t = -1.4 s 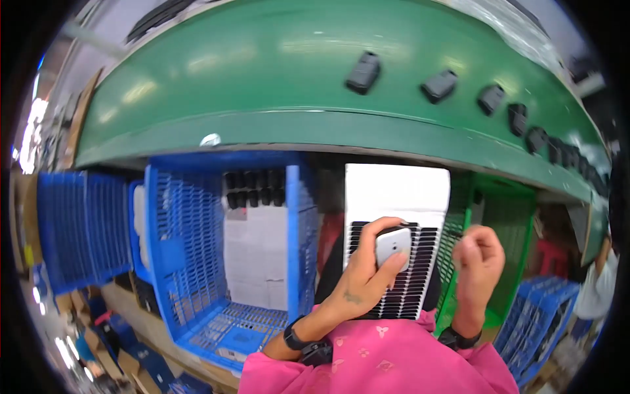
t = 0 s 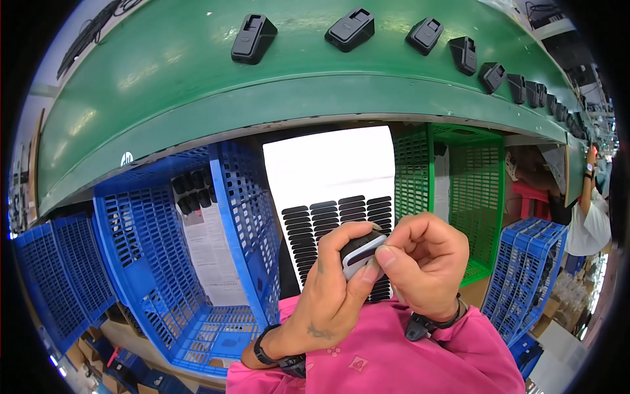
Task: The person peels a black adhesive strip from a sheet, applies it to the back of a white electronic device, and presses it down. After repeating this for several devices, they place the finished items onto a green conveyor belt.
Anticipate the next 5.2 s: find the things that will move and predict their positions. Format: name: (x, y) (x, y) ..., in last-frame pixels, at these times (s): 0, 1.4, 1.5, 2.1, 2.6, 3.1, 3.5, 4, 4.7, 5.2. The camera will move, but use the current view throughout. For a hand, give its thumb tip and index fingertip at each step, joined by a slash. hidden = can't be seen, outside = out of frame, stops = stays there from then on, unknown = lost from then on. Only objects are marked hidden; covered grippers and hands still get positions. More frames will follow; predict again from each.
black charger dock with white base: (362, 254) (358, 248) (367, 266) (328, 247) (350, 250) (319, 250) (337, 259) (348, 260) (350, 260) (343, 253)
black adhesive strip: (365, 253) (348, 246) (345, 276) hidden hidden hidden hidden hidden hidden hidden
black adhesive strip: hidden hidden hidden hidden hidden (382, 193) (340, 260) (344, 263) (348, 260) (339, 249)
left hand: (373, 267)/(362, 227) (358, 262)/(344, 214) (360, 288)/(345, 229) (309, 263)/(316, 218) (351, 278)/(346, 230) (337, 268)/(312, 223) (345, 279)/(329, 223) (358, 279)/(343, 226) (366, 276)/(346, 226) (354, 271)/(336, 221)
right hand: (386, 250)/(392, 246) (368, 260)/(368, 244) (374, 266)/(374, 250) (352, 213)/(352, 199) (363, 234)/(367, 231) (397, 204)/(399, 207) (365, 257)/(371, 252) (368, 258)/(374, 255) (367, 256)/(378, 250) (365, 246)/(379, 244)

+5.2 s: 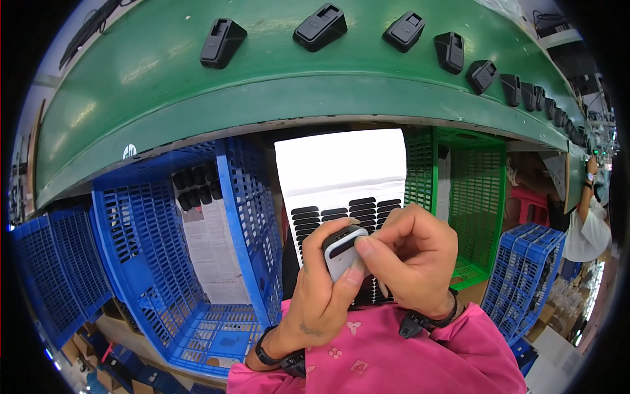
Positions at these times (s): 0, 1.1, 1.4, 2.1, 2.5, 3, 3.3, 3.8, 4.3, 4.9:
black charger dock with white base: (345, 251) (333, 271) (196, 227) (251, 207) (239, 205) hidden hidden hidden hidden hidden
black charger dock with white base: (222, 43) (222, 43) (222, 43) (222, 43) (222, 43) (200, 46) (257, 165) (303, 234) (349, 255) (371, 260)
left hand: (356, 269)/(340, 220) (331, 285)/(320, 253) (212, 235)/(190, 212) (257, 208)/(250, 212) (227, 211)/(226, 215) (210, 54)/(190, 30) (222, 149)/(229, 101) (310, 236)/(295, 193) (360, 264)/(344, 215) (385, 271)/(371, 226)
right hand: (368, 245)/(382, 243) (320, 232)/(307, 251) (328, 263)/(330, 272) (443, 255)/(443, 261) (433, 256)/(432, 262) (399, 217)/(405, 203) (394, 217)/(407, 201) (375, 215)/(384, 198) (413, 249)/(418, 244) (410, 257)/(412, 249)

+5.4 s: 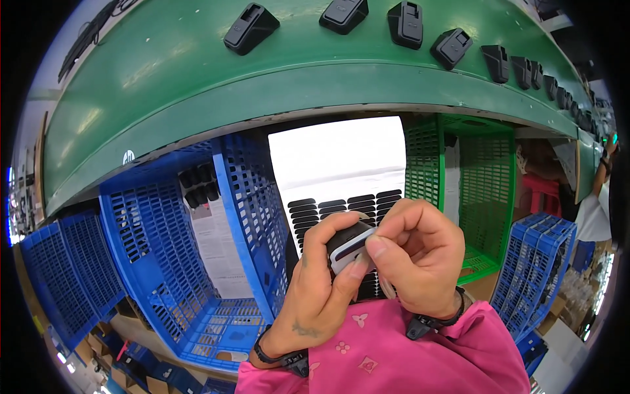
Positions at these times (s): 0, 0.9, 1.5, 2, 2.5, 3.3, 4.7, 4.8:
black charger dock with white base: (351, 246) (351, 246) (335, 243) (333, 274) (284, 237) (280, 245) (353, 264) (352, 265)
black adhesive strip: (350, 249) (353, 248) (325, 227) (305, 246) (290, 261) (292, 269) hidden hidden
left hand: (360, 262)/(349, 217) (363, 261)/(351, 218) (334, 241)/(330, 204) (343, 284)/(330, 236) (232, 247)/(282, 214) (271, 245)/(285, 227) (367, 278)/(348, 235) (368, 278)/(347, 235)
right hand: (378, 242)/(384, 236) (380, 243)/(387, 239) (387, 229)/(395, 225) (348, 266)/(350, 252) (325, 207)/(332, 202) (327, 211)/(333, 208) (378, 263)/(385, 256) (378, 263)/(384, 256)

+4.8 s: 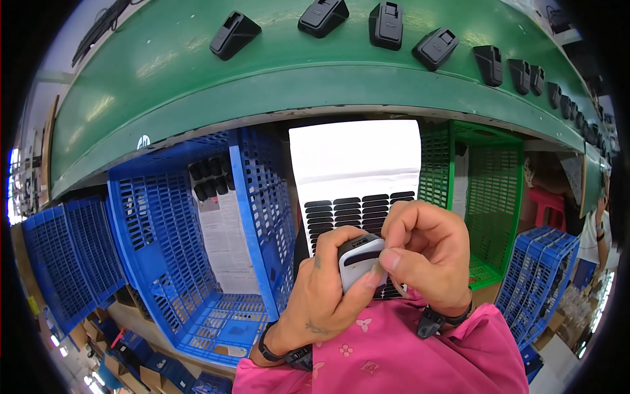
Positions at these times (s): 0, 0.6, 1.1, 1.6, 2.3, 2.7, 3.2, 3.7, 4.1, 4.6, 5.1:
black charger dock with white base: (360, 260) (357, 258) (353, 252) (349, 263) (219, 199) (252, 205) (253, 200) hidden hidden hidden hidden
black charger dock with white base: (235, 35) (235, 35) (235, 35) (235, 35) (235, 35) (235, 35) (235, 35) (235, 35) (191, 31) (351, 200) (380, 231)
black adhesive strip: (362, 257) (359, 253) (351, 245) (348, 236) hidden hidden hidden hidden hidden hidden hidden
black adhesive strip: hidden hidden hidden hidden hidden hidden hidden hidden hidden (402, 191) (392, 229)
left hand: (377, 272)/(358, 230) (377, 268)/(355, 229) (368, 260)/(347, 223) (363, 285)/(325, 216) (229, 202)/(223, 201) (259, 203)/(253, 205) (258, 198)/(252, 204) (205, 134)/(185, 117) (204, 50)/(186, 34) (352, 209)/(343, 171) (383, 241)/(370, 195)
right hand: (388, 256)/(395, 249) (384, 250)/(390, 243) (377, 238)/(389, 234) (354, 227)/(351, 231) (322, 221)/(321, 214) (448, 202)/(444, 198) (444, 205)/(441, 203) (425, 217)/(423, 210) (409, 213)/(420, 201) (411, 204)/(421, 196) (424, 229)/(428, 224)

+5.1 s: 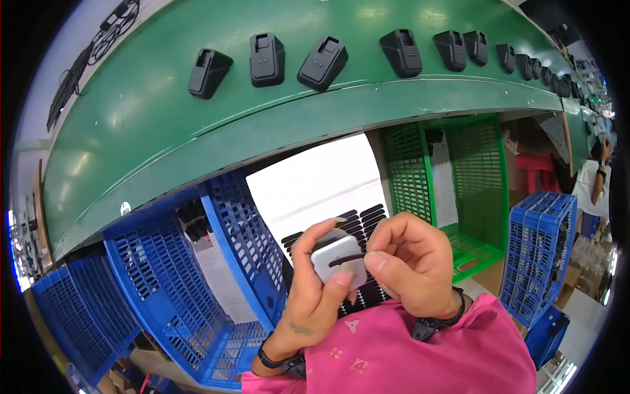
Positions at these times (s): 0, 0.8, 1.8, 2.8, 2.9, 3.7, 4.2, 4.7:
black charger dock with white base: (339, 260) (341, 270) (336, 268) (325, 295) (312, 285) (316, 276) (336, 283) (337, 281)
black adhesive strip: (346, 259) (331, 272) (331, 267) hidden hidden hidden hidden hidden
black adhesive strip: hidden hidden hidden hidden hidden (333, 268) (335, 283) (333, 283)
left hand: (346, 267)/(329, 226) (349, 283)/(329, 240) (347, 279)/(325, 239) (340, 310)/(331, 268) (324, 304)/(323, 267) (312, 287)/(307, 251) (342, 291)/(325, 252) (343, 291)/(327, 253)
right hand: (377, 253)/(382, 247) (359, 264)/(359, 256) (353, 259)/(356, 250) (345, 279)/(340, 259) (346, 242)/(346, 221) (356, 268)/(355, 260) (356, 279)/(358, 270) (355, 279)/(357, 270)

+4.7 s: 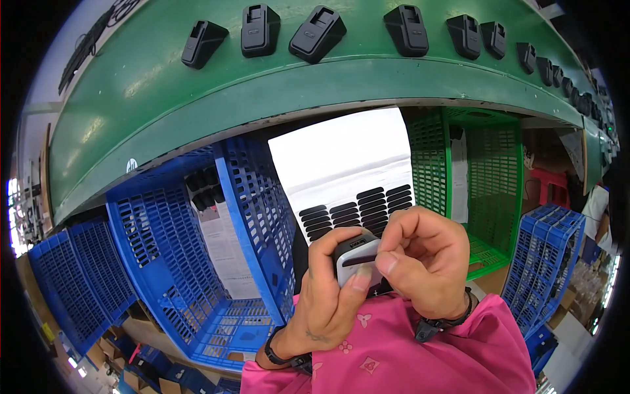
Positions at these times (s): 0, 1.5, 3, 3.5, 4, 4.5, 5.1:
black charger dock with white base: (357, 260) (348, 246) (217, 237) (239, 211) (232, 207) (232, 207) hidden
black charger dock with white base: (204, 43) (204, 43) (204, 43) (204, 43) (204, 43) (167, 51) (307, 223)
black adhesive strip: (359, 260) (350, 245) hidden hidden hidden hidden hidden
left hand: (365, 271)/(351, 227) (350, 257)/(342, 219) (236, 245)/(214, 214) (246, 205)/(243, 215) (220, 206)/(223, 208) (181, 59)/(165, 35) (324, 235)/(299, 187)
right hand: (384, 257)/(386, 248) (368, 242)/(373, 234) (315, 253)/(309, 254) (498, 183)/(492, 188) (466, 248)/(465, 253) (413, 209)/(416, 185) (394, 211)/(400, 208)

